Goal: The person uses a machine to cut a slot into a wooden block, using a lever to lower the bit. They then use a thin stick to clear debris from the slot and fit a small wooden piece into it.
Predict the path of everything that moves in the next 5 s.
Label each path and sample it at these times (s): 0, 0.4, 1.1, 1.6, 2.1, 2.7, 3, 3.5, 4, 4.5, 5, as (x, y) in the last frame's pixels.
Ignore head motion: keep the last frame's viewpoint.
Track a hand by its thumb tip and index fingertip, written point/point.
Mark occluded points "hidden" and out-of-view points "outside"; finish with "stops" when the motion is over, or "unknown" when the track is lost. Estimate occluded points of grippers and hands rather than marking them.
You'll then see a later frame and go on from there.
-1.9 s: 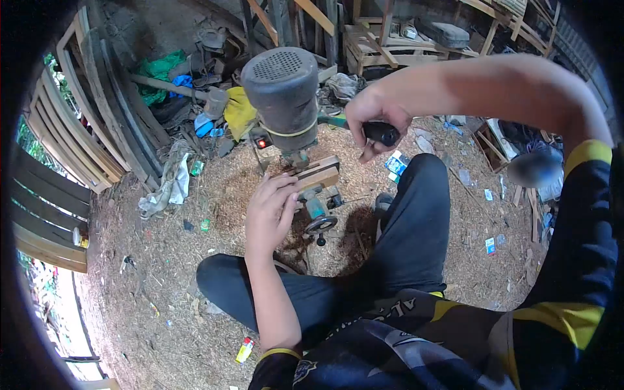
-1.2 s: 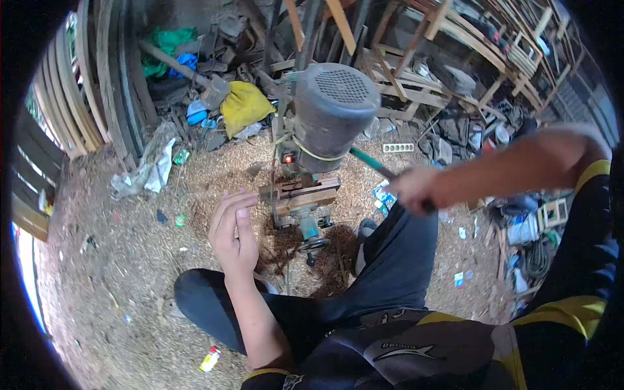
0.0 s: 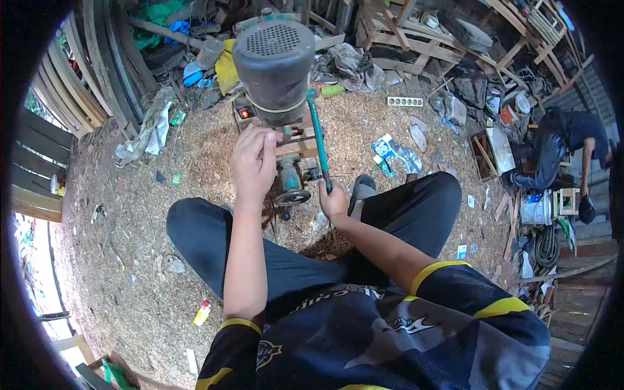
green lever with black grip: (321, 146) (320, 145) (320, 142) (350, 143) outside (325, 22) stops
black handwheel with crank knob: (293, 198) (293, 198) (294, 198) (289, 186) (293, 200) stops
left hand: (272, 133)/(275, 138) (277, 162)/(282, 171) (291, 195)/(280, 194) (295, 184)/(288, 182) (298, 210)/(287, 191) (289, 206)/(293, 219) (282, 206)/(294, 211) (288, 205)/(288, 208) (296, 204)/(300, 204) (293, 207)/(295, 206) (274, 162)/(275, 154)
right hand: (321, 181)/(326, 191) (323, 179)/(327, 193) (322, 179)/(324, 190) (363, 139)/(343, 147) (335, 11)/(329, 7) (321, 144)/(313, 156) (312, 162)/(310, 171) (304, 165)/(301, 178) (308, 164)/(302, 174) (303, 165)/(299, 174) (325, 129)/(318, 136)

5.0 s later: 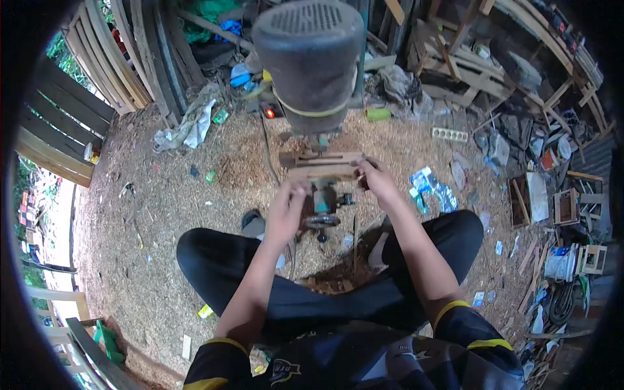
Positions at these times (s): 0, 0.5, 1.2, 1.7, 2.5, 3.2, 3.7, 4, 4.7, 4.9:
green lever with black grip: (364, 44) (361, 1) (404, 5) (440, 58) (343, 138) (326, 135) (363, 181) (355, 181) (354, 201) (377, 85)
left hand: (303, 188)/(306, 180) (341, 214)/(344, 207) (307, 149)/(318, 94) (315, 128)/(296, 70) (232, 170)/(262, 133) (191, 167)/(235, 155) (194, 147)/(241, 149) (217, 146)/(253, 154) (245, 165)/(244, 160) (240, 155)/(233, 143)
right hand: (362, 161)/(353, 166) outside outside outside (401, 159)/(373, 132) (366, 146)/(377, 156) (364, 213)/(367, 219) (349, 208)/(355, 221) (393, 181)/(386, 147) (429, 15)/(397, 15)

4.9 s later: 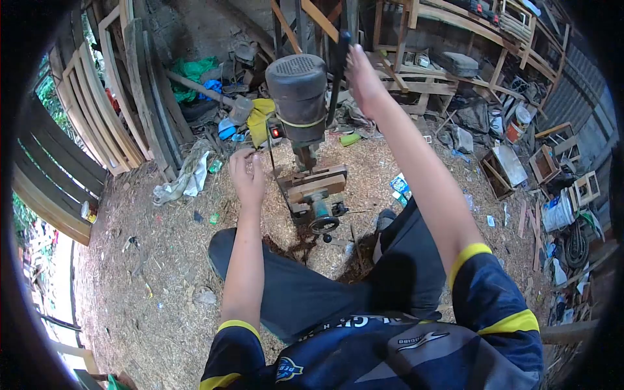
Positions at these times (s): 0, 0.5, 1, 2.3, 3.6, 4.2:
green lever with black grip: (337, 78) (328, 88) stops
left hand: (259, 157)/(252, 149) (272, 136)/(241, 131) (272, 132)/(244, 125) (300, 213)/(311, 217) (305, 212)/(312, 221) (304, 207)/(315, 217)
right hand: (356, 45)/(343, 51) (358, 144)/(344, 154) (370, 164)/(360, 176) (338, 211)/(329, 219) (344, 213)/(330, 221) (333, 222)/(328, 224)

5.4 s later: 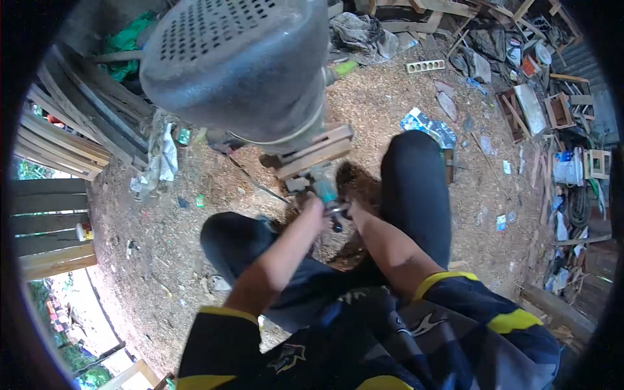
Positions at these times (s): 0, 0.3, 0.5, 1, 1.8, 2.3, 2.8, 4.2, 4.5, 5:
left hand: (310, 189)/(325, 196) (304, 189)/(313, 197) (301, 187)/(317, 189) (306, 201)/(312, 196) (330, 207)/(333, 203) (326, 216)/(328, 203) (328, 219)/(327, 215) (303, 161)/(292, 145) (300, 163)/(297, 149) (289, 169)/(286, 157)
right hand: (344, 190)/(340, 197) (348, 184)/(339, 193) (350, 181)/(340, 186) (354, 186)/(351, 195) (384, 174)/(365, 181) (376, 177)/(359, 182) (378, 141)/(379, 135) (345, 143)/(339, 129) (341, 140)/(335, 128) (335, 146)/(326, 130)

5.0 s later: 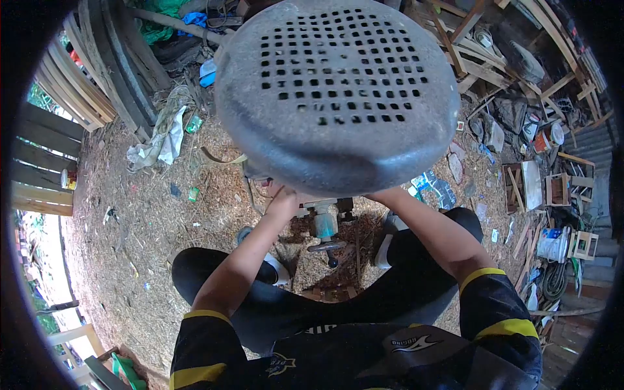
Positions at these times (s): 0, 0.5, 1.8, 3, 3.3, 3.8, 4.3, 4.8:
black handwheel with crank knob: (327, 247) (327, 247) (334, 241) (346, 243) stops
slotted wooden block: hidden (318, 187) (330, 182) (334, 182) (334, 182) (334, 182) (333, 182) (380, 177)
thin wooden stick: hidden hidden (359, 250) (359, 237) (403, 216) (399, 184) (361, 157) (419, 169)
left hand: (294, 195)/(295, 182) (294, 195)/(295, 179) (299, 220)/(299, 190) (312, 251)/(307, 224) (320, 246)/(310, 216) (336, 250)/(331, 221) (346, 232)/(336, 205) (345, 233)/(335, 206)
right hand: (350, 190)/(346, 172) (340, 189)/(332, 172) (367, 254)/(365, 250) (359, 259)/(365, 255) (391, 232)/(399, 230) (385, 197)/(393, 191) (357, 188)/(358, 172) (416, 183)/(418, 170)

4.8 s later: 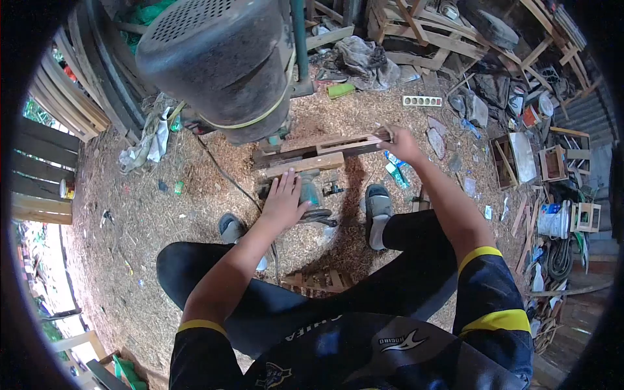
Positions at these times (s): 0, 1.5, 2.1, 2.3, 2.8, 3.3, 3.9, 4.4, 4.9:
slotted wooden block: (341, 145) (318, 215) (308, 219) (300, 226) (232, 229) (235, 236) (270, 231) (267, 225) (292, 218)
thin wooden stick: (380, 134) (379, 173) (373, 186) (346, 211) (304, 183) (279, 171) (359, 154) (283, 170) (375, 155)
left hand: (307, 202)/(297, 176) (293, 238)/(297, 223) (284, 245)/(286, 224) (277, 253)/(276, 234) (231, 241)/(212, 227) (229, 245)/(212, 231) (262, 245)/(248, 227) (255, 243)/(240, 228) (281, 236)/(267, 219)
right hand: (380, 148)/(380, 135) (395, 204)/(392, 176) (378, 216)/(368, 185) (356, 203)/(352, 194) (322, 202)/(320, 189) (297, 185)/(299, 178) (366, 174)/(368, 172) (306, 184)/(307, 180) (376, 176)/(382, 174)

